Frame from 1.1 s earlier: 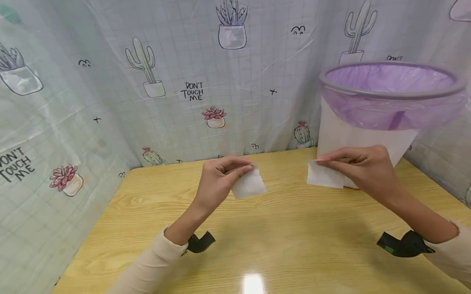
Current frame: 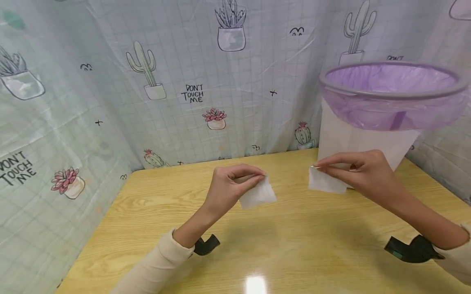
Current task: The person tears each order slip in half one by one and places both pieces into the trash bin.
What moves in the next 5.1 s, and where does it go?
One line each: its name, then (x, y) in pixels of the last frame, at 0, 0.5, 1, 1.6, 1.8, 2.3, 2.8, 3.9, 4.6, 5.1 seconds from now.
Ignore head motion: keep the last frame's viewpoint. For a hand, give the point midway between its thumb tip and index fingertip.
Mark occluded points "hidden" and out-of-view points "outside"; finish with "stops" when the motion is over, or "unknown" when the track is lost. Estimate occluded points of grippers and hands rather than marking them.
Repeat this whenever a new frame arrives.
white paper slip half: (258, 193) (260, 194) (263, 192) (277, 180) (279, 173) (287, 158) (311, 136) (321, 116) (321, 111) hidden
white paper slip half: (326, 180) (326, 184) (336, 184) (351, 169) (354, 165) (359, 154) (366, 137) (369, 113) (373, 110) hidden
left hand: (263, 178) (264, 178) (269, 176) (286, 165) (289, 160) (299, 140) (323, 116) (338, 96) (337, 91) unknown
right hand: (321, 170) (314, 171) (315, 175) (335, 157) (335, 154) (345, 138) (352, 122) (358, 96) (363, 93) unknown

